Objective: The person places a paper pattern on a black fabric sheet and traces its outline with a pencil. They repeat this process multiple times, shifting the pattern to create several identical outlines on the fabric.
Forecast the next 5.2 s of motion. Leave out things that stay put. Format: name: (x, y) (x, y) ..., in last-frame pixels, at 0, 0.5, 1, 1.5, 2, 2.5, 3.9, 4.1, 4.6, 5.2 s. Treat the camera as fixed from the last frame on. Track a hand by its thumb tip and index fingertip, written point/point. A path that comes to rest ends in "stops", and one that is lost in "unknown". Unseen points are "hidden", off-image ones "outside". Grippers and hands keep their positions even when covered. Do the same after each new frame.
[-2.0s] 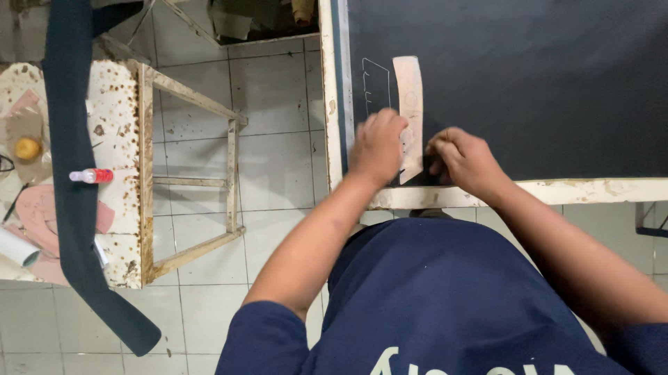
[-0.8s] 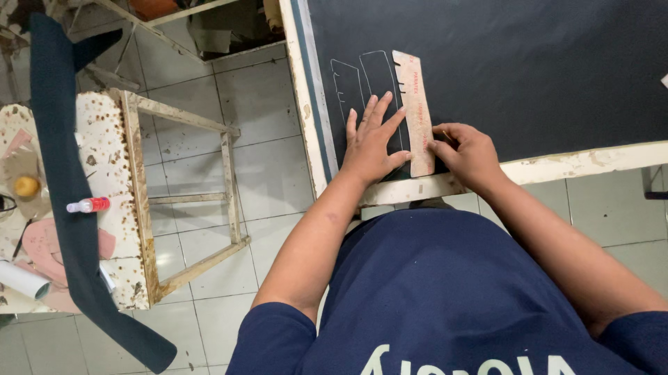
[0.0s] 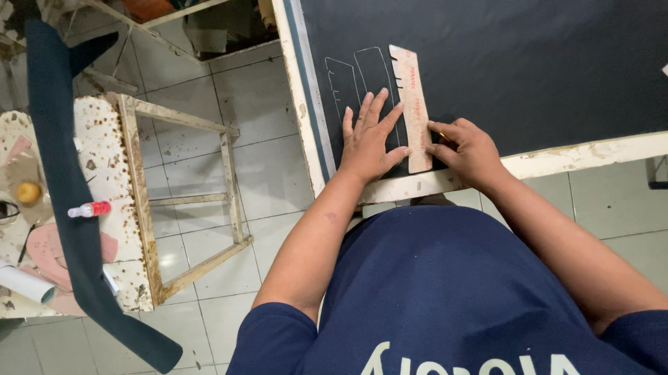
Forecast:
thin gold marking pencil: (443, 135) (442, 137) (440, 135) (427, 107) (413, 76) (412, 71) (432, 50) (435, 83) (446, 168) (424, 174)
left hand: (410, 153)/(402, 105) (408, 154)/(402, 106) (410, 152)/(417, 130) (421, 152)/(415, 144) (427, 152)/(426, 139) (424, 148)/(426, 138) (419, 145)/(426, 131) (417, 145)/(423, 137) (417, 158)/(423, 125) (408, 136)/(420, 126)
right hand: (431, 148)/(430, 124) (430, 148)/(430, 125) (432, 140)/(431, 127) (403, 115)/(408, 111) (410, 77)/(416, 75) (407, 65)/(414, 64) (432, 45)/(435, 41) (438, 83)/(441, 78) (450, 175)/(452, 171) (426, 181)/(423, 172)

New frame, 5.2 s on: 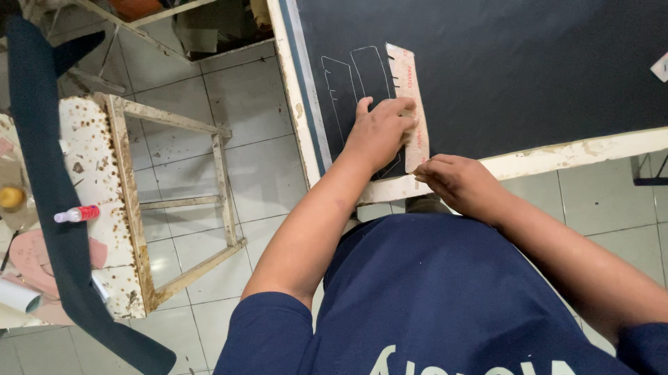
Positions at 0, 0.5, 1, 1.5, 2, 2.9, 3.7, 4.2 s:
pale pink notched paper pattern: (411, 107) (412, 107) (410, 114) (410, 126) (399, 126) (450, 102) (428, 100) (429, 103)
left hand: (402, 136)/(414, 125) (396, 126)/(412, 122) (373, 136)/(369, 106) (373, 147)/(368, 118) (360, 151)/(357, 119) (349, 140)/(347, 110) (415, 134)/(408, 95) (423, 143)/(415, 102)
right hand: (422, 181)/(419, 171) (414, 130)/(414, 126) (419, 130)/(428, 107) (419, 139)/(428, 118) (388, 139)/(409, 98) (445, 101)/(453, 89) (443, 110)/(449, 93) (449, 148)/(443, 112)

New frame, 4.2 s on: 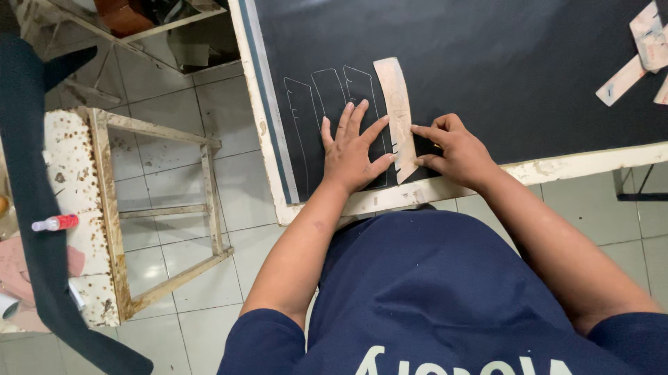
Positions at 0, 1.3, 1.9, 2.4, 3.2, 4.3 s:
thin gold marking pencil: hidden hidden hidden hidden (406, 97) (384, 66)
left hand: (393, 159)/(386, 119) (391, 174)/(387, 122) (392, 173)/(387, 123) (394, 173)/(388, 123) (411, 154)/(396, 123) (413, 152)/(409, 143)
right hand: (419, 163)/(413, 129) (417, 167)/(411, 129) (417, 167)/(413, 131) (417, 167)/(412, 130) (412, 102)/(409, 97) (380, 62)/(384, 59)

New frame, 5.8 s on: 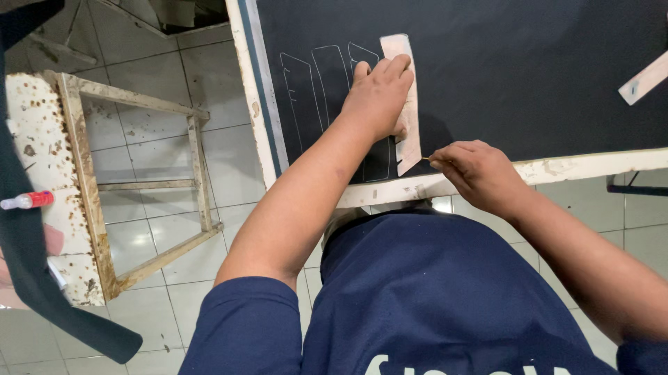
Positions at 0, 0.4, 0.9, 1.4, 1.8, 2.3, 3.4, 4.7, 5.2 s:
pale pink notched paper pattern: (408, 103) (408, 103) (409, 103) (409, 102) (409, 102) (408, 100) (453, 60) (418, 95) (421, 98)
thin gold marking pencil: (432, 158) (421, 167) hidden hidden hidden hidden (475, 90) (450, 117) (453, 122)
left hand: (400, 137)/(408, 77) (400, 132)/(410, 77) (401, 133)/(410, 82) (398, 116)/(411, 77) (398, 112)/(411, 76) (397, 111)/(410, 77) (428, 77)/(438, 65) (408, 140)/(406, 93) (412, 145)/(410, 101)
right hand: (434, 166)/(436, 159) (424, 178)/(420, 170) (411, 179)/(408, 170) (415, 148)/(412, 139) (408, 157)/(408, 151) (401, 132)/(406, 127) (470, 56)/(452, 80) (435, 134)/(431, 103) (438, 139)/(435, 111)

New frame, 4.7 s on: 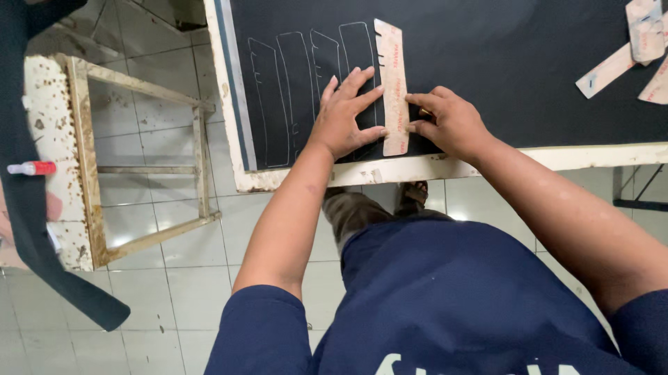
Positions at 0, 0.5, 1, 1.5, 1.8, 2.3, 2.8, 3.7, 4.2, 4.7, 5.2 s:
pale pink notched paper pattern: (395, 89) (397, 92) (403, 95) (402, 96) (402, 94) (403, 88) (412, 87) (409, 88) stops
thin gold marking pencil: (426, 111) (428, 116) hidden hidden hidden hidden hidden (402, 52) (402, 35) (411, 47) (421, 60)
left hand: (384, 133)/(383, 87) (387, 138)/(387, 94) (395, 138)/(394, 95) (394, 140)/(394, 97) (393, 139)/(394, 96) (410, 128)/(405, 104) (423, 135)/(410, 113) (413, 125)/(414, 109) (411, 123)/(415, 113) (410, 124)/(415, 113) (407, 131)/(411, 109)
right hand: (411, 128)/(408, 97) (412, 133)/(411, 105) (419, 134)/(419, 104) (419, 135)/(418, 104) (418, 135)/(417, 105) (417, 77)/(420, 73) (392, 98)/(396, 94) (398, 45)/(405, 44) (399, 28)/(405, 25) (398, 13)/(402, 11) (424, 61)/(427, 55)

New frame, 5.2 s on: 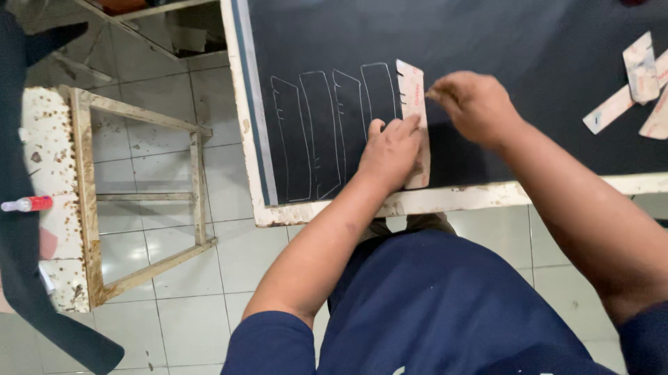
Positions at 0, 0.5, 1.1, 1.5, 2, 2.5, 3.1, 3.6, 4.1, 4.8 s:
pale pink notched paper pattern: (416, 123) (416, 122) (418, 122) (415, 123) (462, 104) (440, 119) (437, 122) (438, 120) (436, 121) (431, 123)
thin gold marking pencil: (430, 94) (438, 188) hidden hidden hidden (469, 135) (462, 146) (464, 147) (463, 147) (442, 120)
left hand: (416, 159)/(420, 138) (417, 166)/(420, 132) (410, 144)/(415, 139) (399, 136)/(411, 121) (431, 135)/(431, 129) (424, 169)/(423, 111) (425, 174)/(424, 116) (428, 171)/(425, 114) (425, 172)/(425, 115) (422, 175)/(428, 136)
right hand: (434, 95)/(436, 89) (443, 196)/(442, 190) (418, 190)/(418, 185) (433, 128)/(435, 134) (459, 140)/(442, 142) (448, 140)/(456, 133) (451, 161)/(449, 134) (452, 160)/(449, 132) (451, 161)/(447, 132) (445, 163)/(442, 138)

